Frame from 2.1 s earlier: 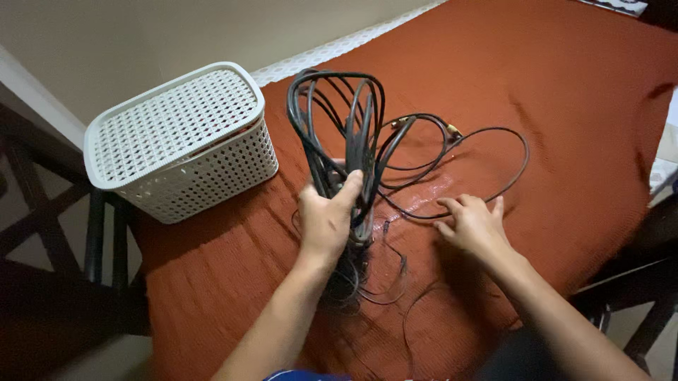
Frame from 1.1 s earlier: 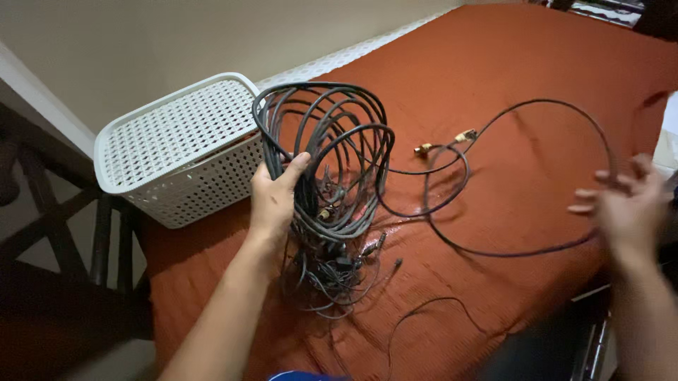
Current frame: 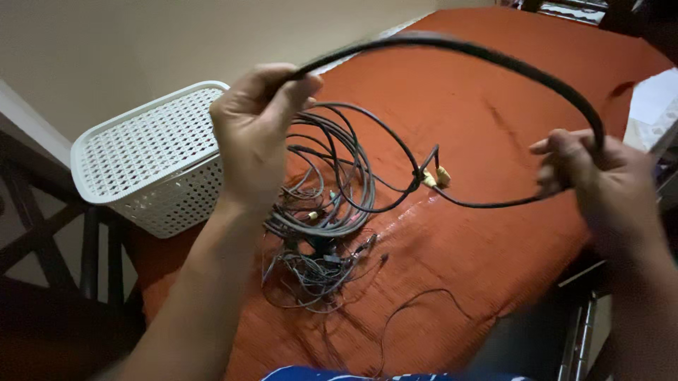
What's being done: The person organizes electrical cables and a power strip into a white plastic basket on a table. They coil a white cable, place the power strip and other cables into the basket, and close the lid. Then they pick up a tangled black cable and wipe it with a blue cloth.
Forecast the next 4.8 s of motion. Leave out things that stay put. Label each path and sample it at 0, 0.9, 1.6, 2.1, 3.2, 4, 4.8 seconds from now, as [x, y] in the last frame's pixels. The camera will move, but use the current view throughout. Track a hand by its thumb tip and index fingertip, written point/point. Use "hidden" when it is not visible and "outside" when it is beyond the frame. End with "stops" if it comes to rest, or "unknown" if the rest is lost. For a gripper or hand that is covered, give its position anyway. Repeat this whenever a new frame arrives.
long black cable with yellow connectors: [344, 169] [300, 189] [331, 182] [356, 185] [375, 178] [365, 188] [352, 192]
blue cloth: hidden hidden outside outside outside [605, 188] [546, 201]
left hand: [297, 80]/[303, 81] [273, 253]/[287, 230] [495, 197]/[496, 204] [510, 179]/[515, 190] [543, 172]/[555, 184] [599, 271]/[570, 279] [505, 199]/[465, 190]
right hand: [553, 140]/[539, 156] [458, 190]/[449, 171] [517, 280]/[503, 233] outside outside [592, 135]/[581, 131] [557, 160]/[526, 168]

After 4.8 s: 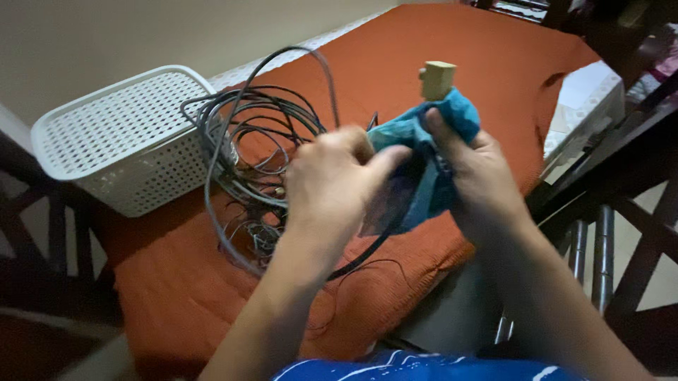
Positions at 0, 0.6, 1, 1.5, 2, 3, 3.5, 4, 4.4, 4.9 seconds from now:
long black cable with yellow connectors: [265, 159] [270, 155] [263, 150] [302, 161] [250, 158] [261, 159] [261, 169] [263, 171] [265, 166] [262, 161]
blue cloth: [424, 159] [396, 202] [410, 231] [380, 274] [394, 234] [403, 220] [351, 205] [394, 247] [399, 236] [366, 203]
left hand: [397, 161]/[371, 157] [380, 94]/[412, 113] [399, 105]/[429, 140] [200, 25]/[228, 60] [299, 90]/[332, 137] outside/[45, 103] [74, 9]/[124, 73] outside [78, 183]/[114, 194] [302, 199]/[350, 226]
right hand: [433, 124]/[414, 133] [395, 143]/[379, 145] [396, 147]/[389, 183] [366, 212]/[362, 238] [379, 187]/[381, 211] [397, 198]/[391, 208] [303, 167]/[309, 185] [395, 235]/[394, 236] [399, 237]/[389, 222] [356, 199]/[349, 184]

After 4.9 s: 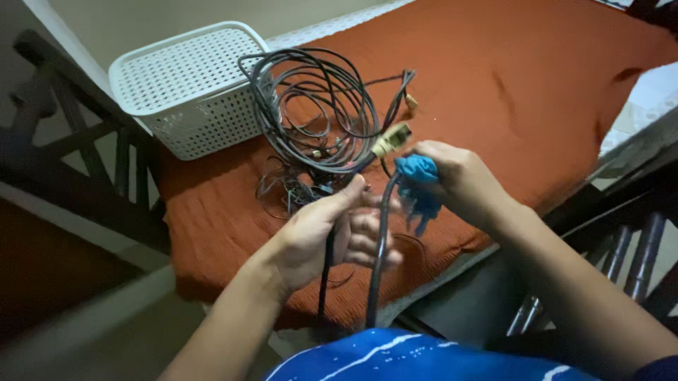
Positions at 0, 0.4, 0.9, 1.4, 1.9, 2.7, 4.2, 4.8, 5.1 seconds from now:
long black cable with yellow connectors: [323, 127] [331, 121] [324, 130] [306, 134] [326, 150] [356, 140] [356, 132] [359, 139] [346, 130]
blue cloth: [418, 188] [413, 189] [409, 142] [452, 42] [419, 125] [452, 188] [385, 199] [367, 215] [370, 215]
left hand: [357, 171]/[400, 207] [376, 200]/[390, 205] [234, 223]/[242, 195] outside [100, 230]/[107, 217] outside [284, 3]/outside [336, 108]/[332, 81] [353, 178]/[335, 171]
right hand: [410, 182]/[404, 166] [408, 189]/[394, 166] [406, 144]/[397, 122] [441, 58]/[442, 40] [418, 105]/[416, 95] [453, 164]/[454, 161] [373, 185]/[376, 184] [360, 210]/[359, 197] [375, 211]/[367, 181]

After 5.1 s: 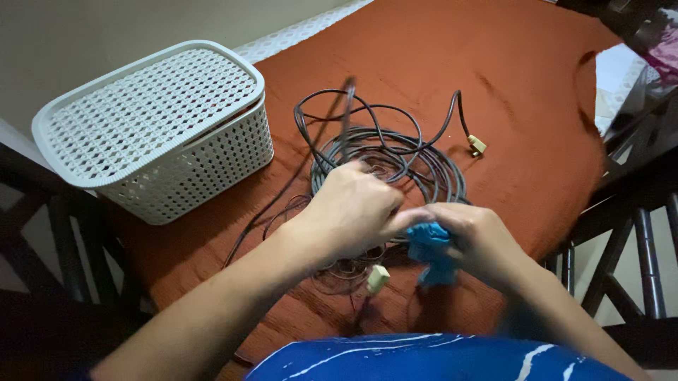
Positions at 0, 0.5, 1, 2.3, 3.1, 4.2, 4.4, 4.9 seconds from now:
long black cable with yellow connectors: [387, 164] [384, 182] [422, 185] [422, 197] [424, 202] [444, 102] [459, 83] [449, 96]
blue cloth: [432, 252] [470, 194] [488, 50] [442, 115] [393, 147] [240, 121] [198, 153] [270, 170]
tangle of thin black wires with adapter: [344, 267] [344, 267] [344, 267] [344, 267] [344, 267] [433, 187] [453, 150] [448, 151]
left hand: [426, 222]/[390, 214] [386, 241]/[351, 245] [357, 205]/[345, 219] [407, 175]/[371, 156] [401, 164]/[385, 113] [188, 86]/[184, 77] [169, 108]/[166, 104] [280, 150]/[269, 134]
right hand: [433, 245]/[418, 215] [466, 169]/[466, 157] [468, 54]/[476, 40] [436, 108]/[442, 87] [470, 122]/[459, 111] [549, 23]/[525, 44] [587, 6]/[561, 29] [518, 23]/[514, 40]

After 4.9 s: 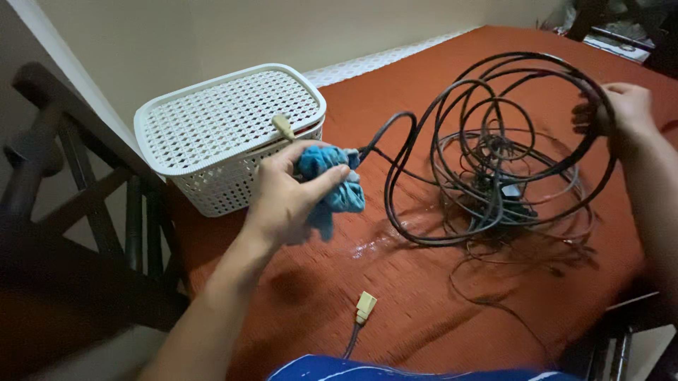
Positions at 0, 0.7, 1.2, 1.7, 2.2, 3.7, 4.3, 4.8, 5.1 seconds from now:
long black cable with yellow connectors: [509, 143] [508, 142] [504, 146] [473, 149] [486, 170] [503, 180] [501, 179] [492, 181] [493, 165]
blue cloth: [331, 185] [364, 207] [324, 206] [395, 248] [381, 233] [410, 197] [434, 205] [403, 193] [448, 195]
left hand: [343, 170]/[335, 155] [372, 187]/[362, 175] [324, 198]/[318, 188] [391, 236]/[377, 219] [388, 233]/[379, 213] [408, 180]/[397, 198] [441, 309]/[433, 229] [425, 197]/[424, 223] [481, 270]/[441, 280]
right hand: [592, 80]/[586, 96] [402, 153]/[390, 171] [669, 78]/[667, 89] [513, 62]/[481, 77] [412, 189]/[397, 170] [393, 202]/[396, 172] [440, 159]/[444, 151] [417, 192]/[410, 176] [476, 149]/[481, 144]

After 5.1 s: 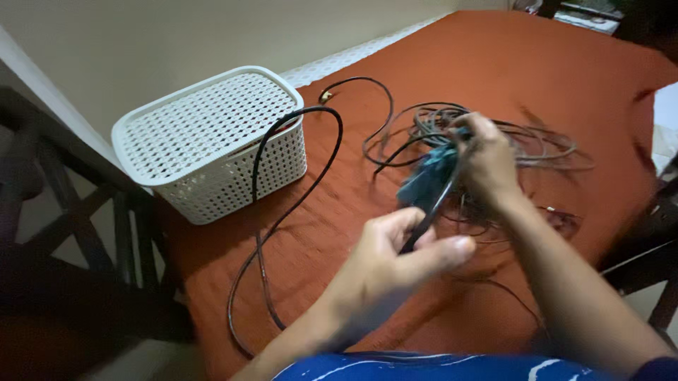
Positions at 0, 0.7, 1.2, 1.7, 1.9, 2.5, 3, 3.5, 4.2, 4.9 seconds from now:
long black cable with yellow connectors: [466, 143] [527, 155] [512, 136] [529, 111] [530, 142] [517, 141] [564, 120] [636, 121] [615, 154] [620, 165]
blue cloth: [429, 178] [449, 150] [479, 137] [486, 81] [465, 139] [463, 185] [517, 83] [531, 95] [490, 142] [468, 175]
tangle of thin black wires with adapter: [477, 206] [477, 206] [611, 222] [612, 207] [666, 220] [557, 204] [566, 195] stops
left hand: [455, 244]/[419, 258] [472, 136]/[478, 171] [558, 239]/[501, 238] [551, 224]/[504, 225] [557, 236]/[539, 214] [472, 207]/[459, 235] [445, 240]/[428, 263] [470, 158]/[485, 165] [463, 167]/[476, 184] [454, 143]/[466, 168]
right hand: [452, 130]/[458, 124] [452, 143]/[453, 120] [490, 84]/[496, 77] [508, 25]/[522, 14] [469, 99]/[485, 73] [477, 153]/[475, 133] [556, 56]/[556, 41] [539, 77]/[544, 42] [520, 95]/[510, 101] [473, 150]/[470, 132]

